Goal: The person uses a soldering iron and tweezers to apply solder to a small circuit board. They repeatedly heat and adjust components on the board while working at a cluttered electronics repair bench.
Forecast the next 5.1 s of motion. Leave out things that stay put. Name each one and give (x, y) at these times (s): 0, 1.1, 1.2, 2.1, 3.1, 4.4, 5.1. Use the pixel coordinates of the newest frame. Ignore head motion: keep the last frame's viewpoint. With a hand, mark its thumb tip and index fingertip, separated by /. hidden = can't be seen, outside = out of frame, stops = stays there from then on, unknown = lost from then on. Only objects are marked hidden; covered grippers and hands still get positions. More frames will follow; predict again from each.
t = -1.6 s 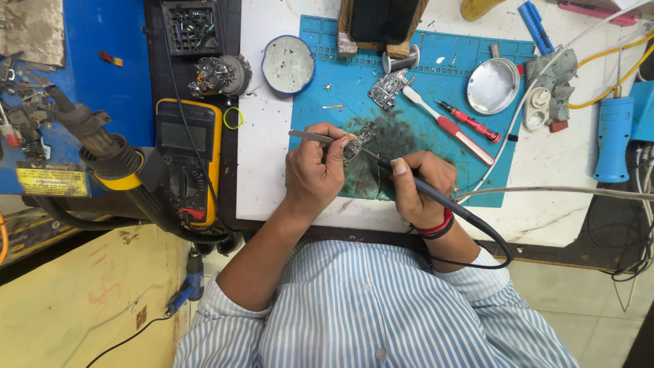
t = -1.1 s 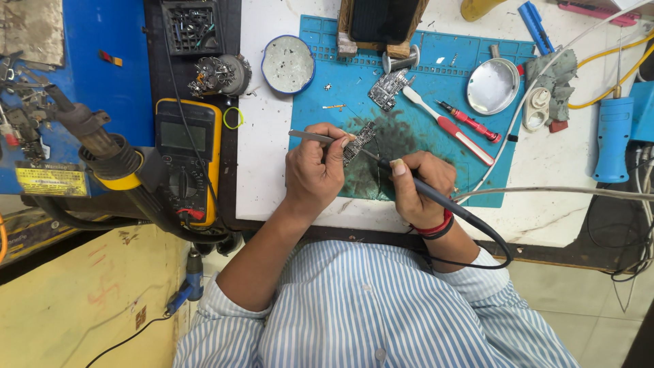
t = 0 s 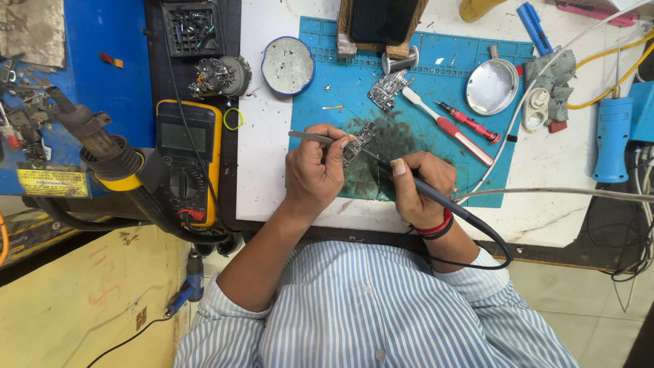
black soldering iron: (421, 186) (419, 194) (419, 191) (408, 187) (419, 202) (403, 109) (421, 116)
metal tweezers: (318, 138) (313, 143) (312, 141) (303, 135) (312, 149) (308, 65) (314, 64)
left hand: (342, 137)/(337, 134) (339, 144)/(335, 141) (339, 141)/(334, 139) (329, 135)/(324, 132) (338, 150)/(332, 146) (336, 66)/(330, 62) (340, 63)/(334, 60)
right hand: (398, 159)/(399, 167) (396, 167)/(396, 175) (396, 164)/(396, 173) (384, 157)/(385, 166) (394, 173)/(397, 182) (379, 93)/(397, 67) (388, 91)/(390, 95)

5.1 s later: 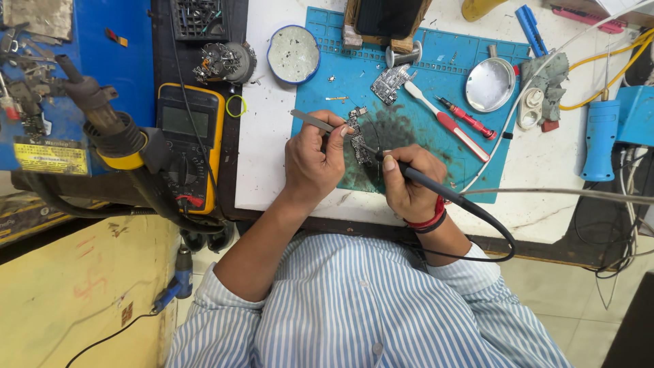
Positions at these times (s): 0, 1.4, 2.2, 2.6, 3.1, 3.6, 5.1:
black soldering iron: (421, 179) (421, 210) (421, 211) (422, 211) (421, 216) (422, 216) (422, 201)
metal tweezers: (319, 124) (320, 152) (320, 153) (321, 154) (322, 158) (323, 159) (322, 145)
left hand: (344, 124)/(338, 121) (344, 153)/(338, 151) (345, 154)/(339, 152) (345, 155)/(339, 152) (345, 159)/(340, 158) (347, 161)/(341, 159) (347, 147)/(341, 145)
right hand: (389, 153)/(392, 156) (386, 184)/(391, 187) (388, 185)/(392, 189) (389, 186)/(392, 189) (389, 190)/(391, 194) (389, 191)/(392, 195) (392, 176)/(396, 181)

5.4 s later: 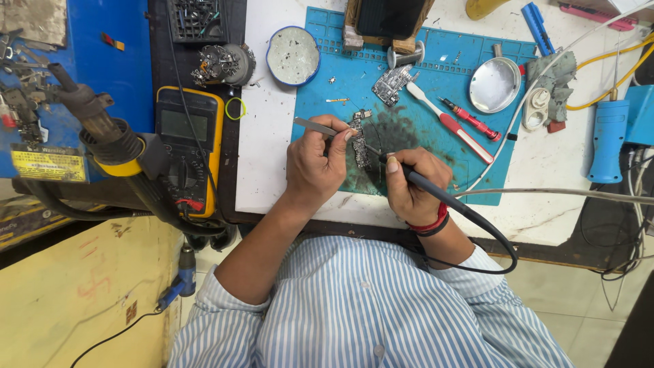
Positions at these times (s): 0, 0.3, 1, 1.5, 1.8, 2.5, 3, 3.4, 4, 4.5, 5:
black soldering iron: (422, 182) (422, 182) (421, 181) (420, 170) (386, 169) (377, 150) (398, 156) (420, 172) stops
metal tweezers: (321, 128) (321, 127) (320, 126) (316, 119) (285, 114) (296, 110) (306, 121) (319, 124) stops
narrow dark circuit board: (360, 140) (360, 140) (360, 140) (360, 140) (360, 140) (354, 128) (362, 129) stops
left hand: (347, 129)/(341, 127) (347, 129)/(341, 126) (346, 128)/(341, 126) (341, 121)/(337, 119) (308, 109)/(301, 104) (321, 109)/(313, 102) (334, 119)/(329, 116) (345, 126)/(337, 121) stops
right hand: (392, 156)/(395, 161) (392, 156)/(394, 160) (391, 155)/(394, 160) (393, 142)/(395, 133) (376, 146)/(371, 130) (367, 133)/(366, 110) (376, 143)/(403, 116) (393, 148)/(396, 146) (388, 149)/(393, 151) stops

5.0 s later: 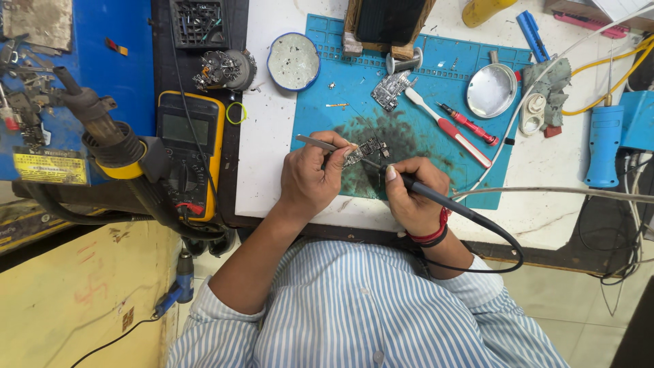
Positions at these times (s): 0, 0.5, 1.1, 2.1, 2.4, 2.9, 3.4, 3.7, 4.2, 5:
black soldering iron: (422, 189) (423, 187) (425, 186) (424, 186) (425, 187) (426, 186) (423, 188) (422, 187) (420, 179) (411, 174)
metal tweezers: (323, 144) (323, 144) (323, 141) (322, 139) (323, 139) (324, 139) (324, 139) (324, 139) (322, 132) (319, 131)
left hand: (349, 146)/(340, 142) (348, 146)/(339, 142) (349, 143)/(340, 140) (348, 141)/(339, 137) (349, 140)/(340, 136) (351, 140)/(342, 137) (350, 141)/(341, 137) (350, 139)/(341, 136) (348, 134)/(340, 131) (345, 133)/(337, 130)
right hand: (392, 168)/(395, 169) (394, 167)/(397, 169) (395, 165)/(399, 167) (392, 164)/(397, 167) (393, 164)/(397, 166) (393, 164)/(398, 167) (389, 166)/(394, 168) (388, 165)/(394, 168) (391, 156)/(394, 150) (393, 154)/(399, 143)

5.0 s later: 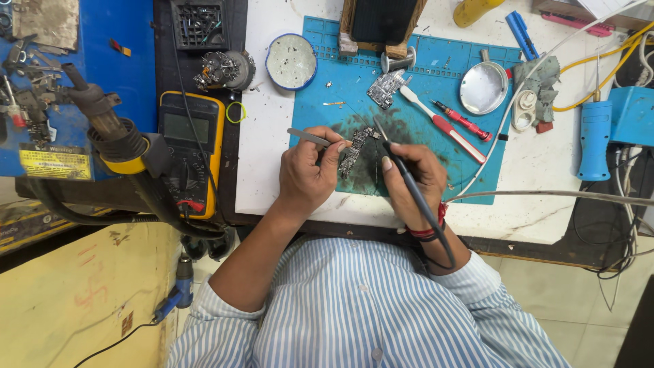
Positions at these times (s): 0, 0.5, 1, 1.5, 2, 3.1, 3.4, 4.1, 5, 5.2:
black soldering iron: (408, 180) (414, 200) stops
right hand: (389, 161)/(395, 150) (384, 178)/(393, 177) stops

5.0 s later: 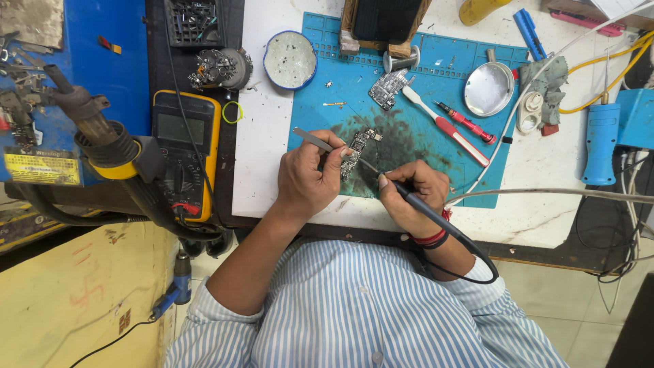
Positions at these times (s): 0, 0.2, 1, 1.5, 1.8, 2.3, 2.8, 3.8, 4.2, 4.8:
black soldering iron: (415, 200) (415, 200) (414, 201) (413, 190) (371, 179) (397, 169) (409, 197) (406, 205) (405, 201) (404, 200)
metal tweezers: (321, 142) (321, 142) (321, 144) (319, 140) (291, 153) (286, 166) (309, 155) (308, 162) (306, 159) (304, 157)
left hand: (343, 146)/(336, 143) (343, 146)/(337, 142) (342, 146)/(336, 145) (340, 142)/(334, 139) (319, 147)/(311, 139) (311, 161)/(308, 151) (336, 149)/(333, 146) (335, 156)/(331, 154) (334, 153)/(330, 150) (332, 150)/(328, 148)
right hand: (384, 178)/(393, 179) (384, 178)/(393, 178) (383, 177)/(392, 178) (387, 166)/(389, 159) (370, 161)/(355, 137) (372, 153)/(392, 126) (377, 172)/(387, 172) (372, 180)/(383, 180) (371, 175)/(381, 176) (370, 174)/(380, 175)

